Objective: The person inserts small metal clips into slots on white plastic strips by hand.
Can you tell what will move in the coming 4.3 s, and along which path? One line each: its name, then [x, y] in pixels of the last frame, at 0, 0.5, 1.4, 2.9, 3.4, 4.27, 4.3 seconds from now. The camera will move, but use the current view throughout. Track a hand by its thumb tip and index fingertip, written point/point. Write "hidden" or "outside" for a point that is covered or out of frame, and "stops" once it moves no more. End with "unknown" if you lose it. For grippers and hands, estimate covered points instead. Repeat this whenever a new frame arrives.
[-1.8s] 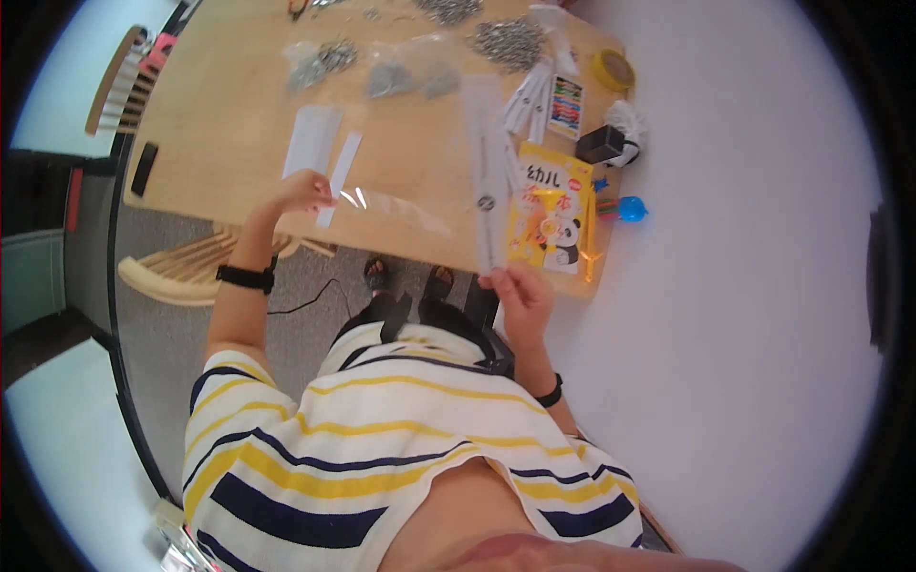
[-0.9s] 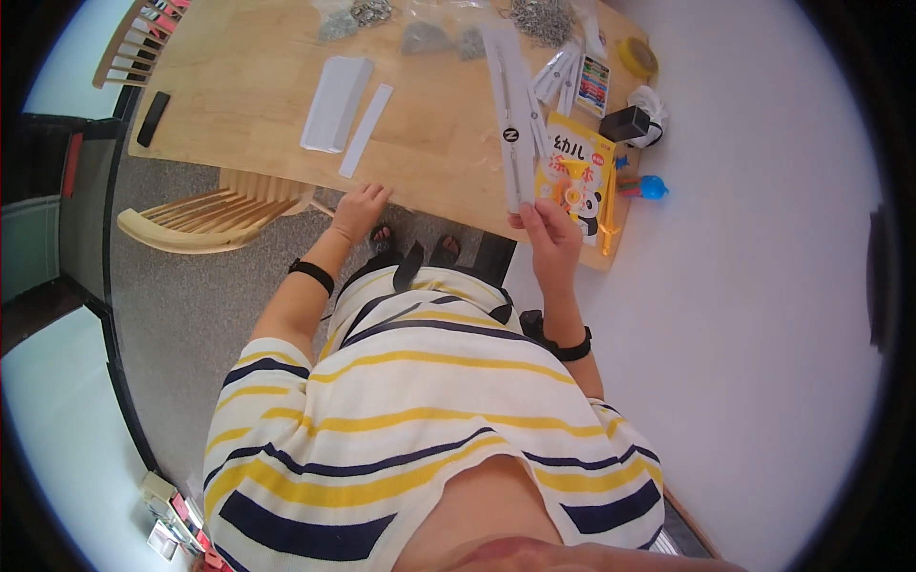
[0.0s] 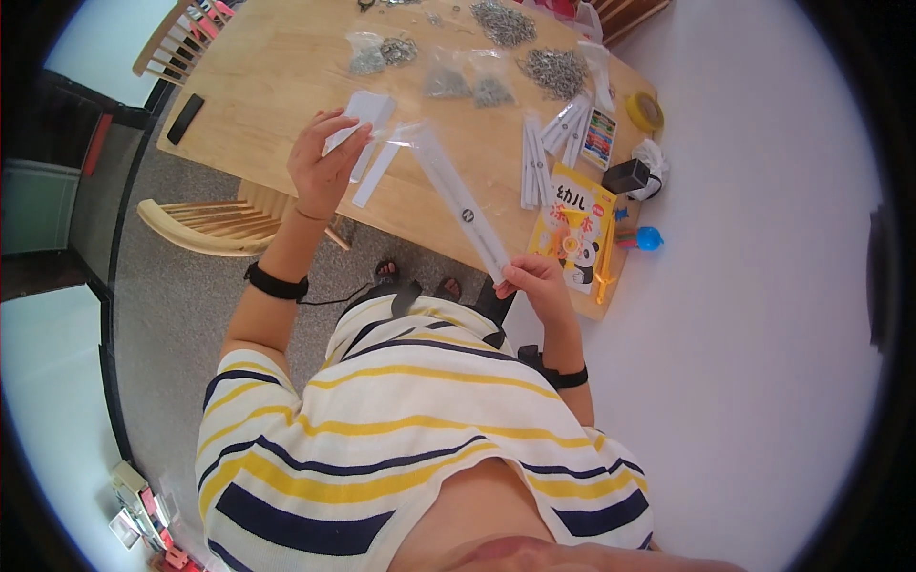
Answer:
white card strip with metal bracelet: [464, 209] [459, 219] [470, 203] [465, 211] [474, 247] [443, 237] [442, 237]
clear plastic sleeve: [389, 139] [377, 122] [392, 121] [424, 199] [447, 233] [437, 237] [437, 237]
left hand: [365, 137]/[369, 126] [373, 147]/[388, 135] [377, 122]/[381, 115] [449, 216]/[463, 200] [466, 243]/[488, 227] [455, 245]/[455, 220] [454, 245]/[454, 219]
right hand: [511, 266]/[501, 270] [514, 276]/[507, 278] [518, 270]/[508, 272] [525, 244]/[514, 220] [522, 276]/[519, 268] [478, 253]/[463, 243] [478, 254]/[461, 245]

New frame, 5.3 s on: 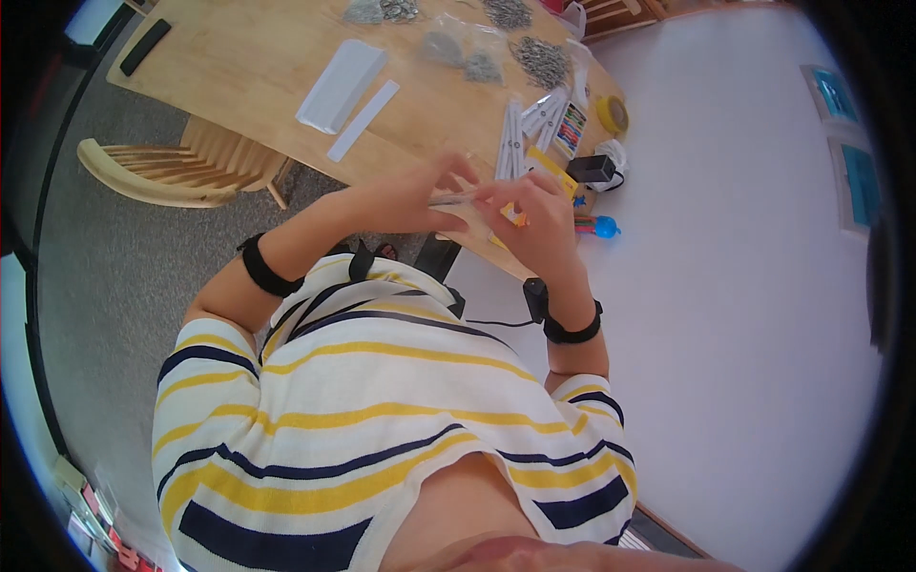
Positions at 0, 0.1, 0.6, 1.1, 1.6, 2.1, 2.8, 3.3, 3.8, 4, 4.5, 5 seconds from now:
white card strip with metal bracelet: [447, 199] [447, 193] [456, 185] [443, 185] [447, 181] [483, 185] [460, 190] [447, 186] [430, 203] [424, 207] [411, 230] [373, 229]
clear plastic sleeve: [447, 199] [447, 193] [459, 183] [450, 180] [454, 176] [485, 187] [467, 196] [453, 186] [435, 202] [431, 207] [417, 229] [379, 227]
left hand: [466, 220]/[466, 188] [446, 204]/[449, 184] [449, 189]/[459, 189] [470, 168]/[476, 165] [480, 162]/[485, 158] [473, 177]/[479, 169] [471, 206]/[480, 206] [453, 196]/[448, 185] [431, 216]/[432, 200] [426, 219]/[427, 203] [419, 236]/[415, 223] [378, 238]/[370, 225]
right hand: [485, 210]/[491, 204] [493, 199]/[504, 192] [502, 179]/[525, 178] [531, 144]/[533, 133] [521, 151]/[532, 124] [522, 226]/[520, 218] [517, 251]/[519, 241] [499, 194]/[504, 182] [463, 216]/[465, 208] [465, 220]/[466, 224] [460, 220]/[463, 232] [451, 190]/[456, 189]

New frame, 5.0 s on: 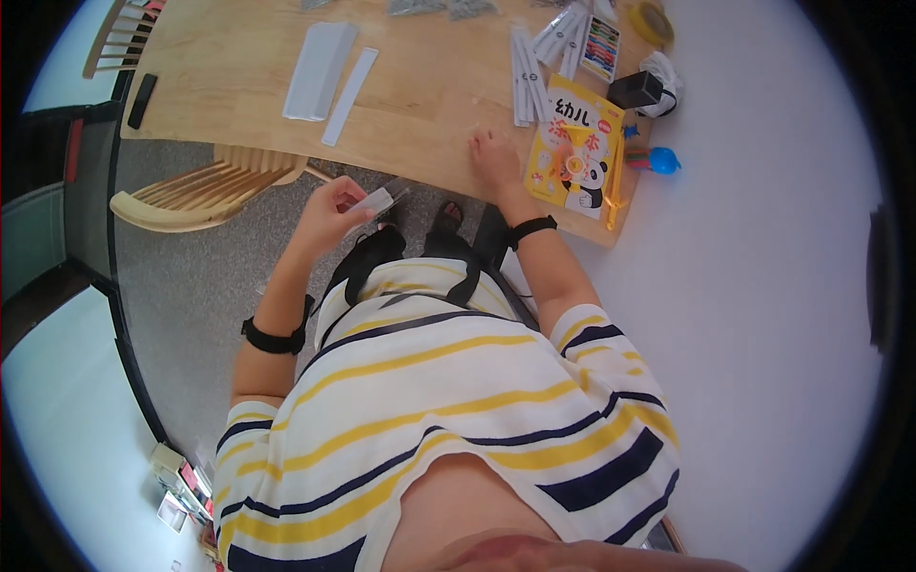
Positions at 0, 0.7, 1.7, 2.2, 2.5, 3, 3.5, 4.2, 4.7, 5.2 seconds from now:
white card strip with metal bracelet: [366, 207] [368, 208] [361, 193] [379, 180] [386, 184] [382, 188] [369, 197] [362, 203] [358, 206] [367, 207]
clear plastic sleeve: [372, 204] [370, 204] [363, 189] [379, 180] [386, 184] [382, 188] [369, 197] [362, 203] [358, 206] [367, 207]
left hand: [372, 216]/[363, 204] [396, 170]/[386, 160] [391, 153]/[382, 144] [400, 133]/[385, 123] [399, 109]/[396, 105] [395, 112]/[390, 110] [376, 95]/[384, 103] [370, 99]/[374, 100] [365, 103]/[365, 102] [373, 102]/[375, 104]
right hand: [472, 142]/[479, 139] [487, 135]/[493, 130] [491, 113]/[494, 98] [424, 117]/[423, 105] [426, 119]/[426, 107] [430, 118]/[432, 112] [419, 122]/[433, 85] [414, 130]/[442, 107] stops

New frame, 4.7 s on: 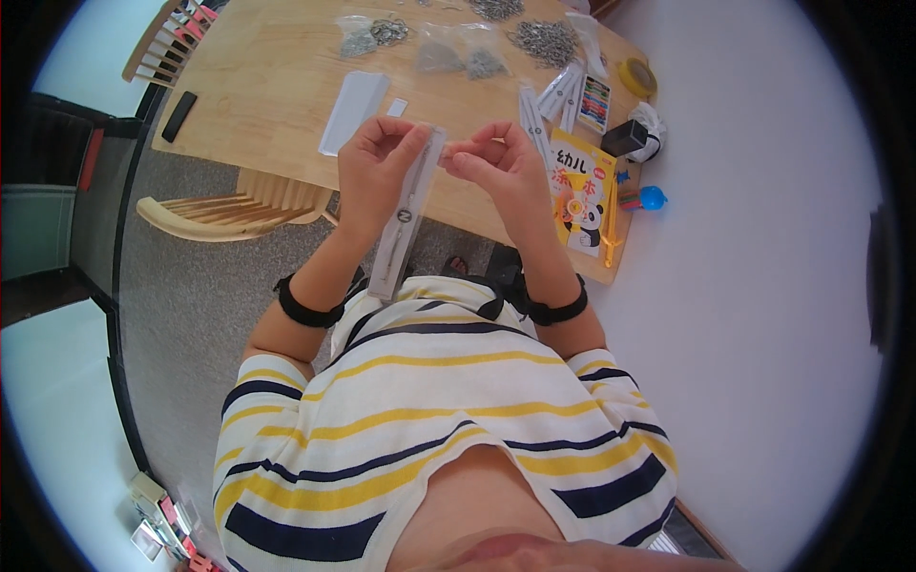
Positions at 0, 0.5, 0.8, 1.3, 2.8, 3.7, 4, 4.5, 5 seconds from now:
white card strip with metal bracelet: [405, 216] [411, 219] [411, 219] [411, 213] [390, 148] [539, 138] stops
clear plastic sleeve: [405, 216] [411, 219] [411, 219] [411, 213] [390, 148] [539, 138] stops
blank white card strip: [395, 109] [395, 109] [395, 109] [395, 109] [395, 109] [395, 109] [377, 99] [406, 74] [430, 81]
left hand: [421, 130]/[418, 131] [427, 130]/[426, 133] [426, 129]/[426, 131] [429, 129]/[426, 130] [425, 168]/[433, 169] [393, 175]/[384, 158] [381, 162]/[371, 146] [379, 164]/[372, 151] [370, 175]/[363, 164]
right hand: [461, 156]/[477, 138] [459, 154]/[480, 143] [460, 152]/[482, 143] [463, 155]/[482, 143] [456, 178]/[449, 176] [539, 169]/[561, 167] [560, 127]/[564, 132] [594, 63]/[595, 72] [590, 66]/[599, 67]

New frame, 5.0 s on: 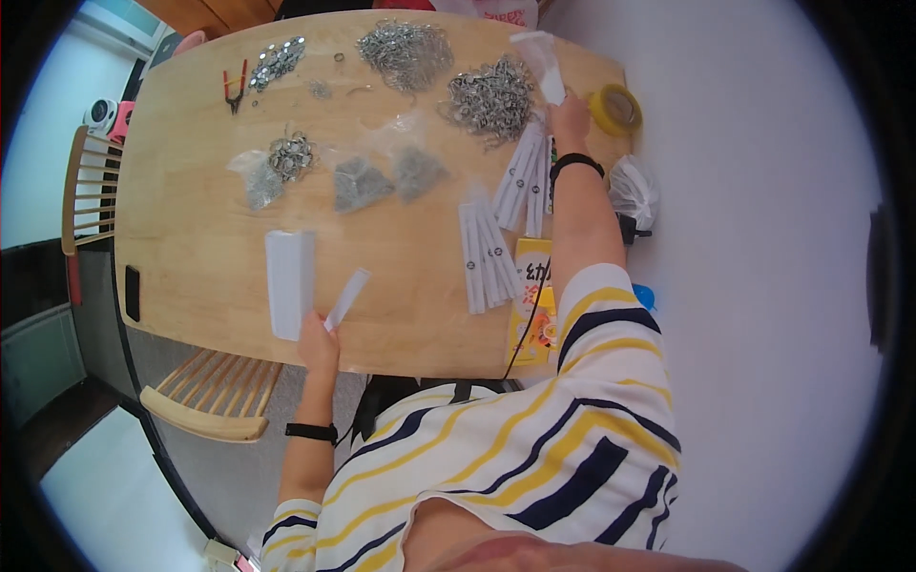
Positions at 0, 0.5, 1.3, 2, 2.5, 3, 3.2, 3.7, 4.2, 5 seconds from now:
blank white card strip: [345, 300] [331, 306] [266, 394] [316, 341] [292, 340] [255, 473] [243, 532] [248, 532] [251, 566] outside
clear plastic sleeve: hidden [551, 92] [417, 324] [369, 332] stops
silver metal chain bracelet: hidden hidden hidden hidden [495, 118] [515, 108] [508, 117] [368, 379] [363, 436] [407, 499]
left hand: [332, 327]/[321, 320] [324, 329]/[315, 327] [303, 320]/[303, 315] [342, 312]/[344, 309] [327, 318]/[322, 310] [332, 312]/[346, 300] [339, 324]/[356, 311] [314, 351]/[337, 333] [349, 424]/[346, 399] [407, 495]/[410, 484]
right hand: [553, 105]/[564, 101] [560, 103]/[565, 100] [413, 320]/[407, 319] [485, 136]/[488, 129] [500, 112]/[503, 102] [526, 90]/[529, 85] [528, 94]/[528, 86] [383, 384]/[376, 357] [383, 443]/[378, 430] [417, 506]/[402, 506]

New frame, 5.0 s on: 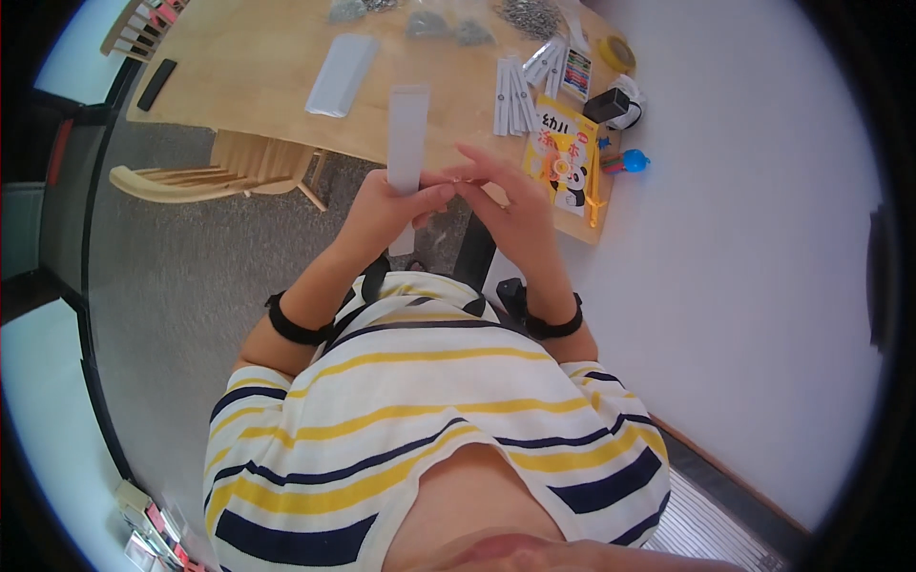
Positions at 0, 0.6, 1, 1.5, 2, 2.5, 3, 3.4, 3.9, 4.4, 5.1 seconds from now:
blank white card strip: [405, 164] [347, 281] [318, 332] [285, 298] [271, 272] [283, 241] [291, 255] [267, 238] [253, 239] [262, 238] [273, 233]
silver metal chain bracelet: [449, 186] [412, 291] [391, 335] [321, 310] [308, 288] [301, 271] [297, 268] [318, 320] [312, 318] [323, 310] [324, 319]
left hand: [447, 191]/[448, 189] [404, 289]/[399, 270] [374, 340]/[371, 327] [316, 318]/[308, 315] [302, 298]/[300, 293] [284, 274]/[281, 238] [285, 272]/[285, 240] [265, 260]/[263, 233] [250, 254]/[249, 227] [257, 252]/[259, 228] [264, 255]/[265, 232]
right hand: [464, 188]/[460, 151] [429, 276]/[416, 266] [382, 317]/[383, 298] [327, 304]/[329, 318] [313, 283]/[324, 301] [308, 262]/[311, 282] [304, 261]/[308, 283] [286, 250]/[290, 271] [272, 239]/[273, 262] [279, 242]/[283, 258] [283, 238]/[293, 256]

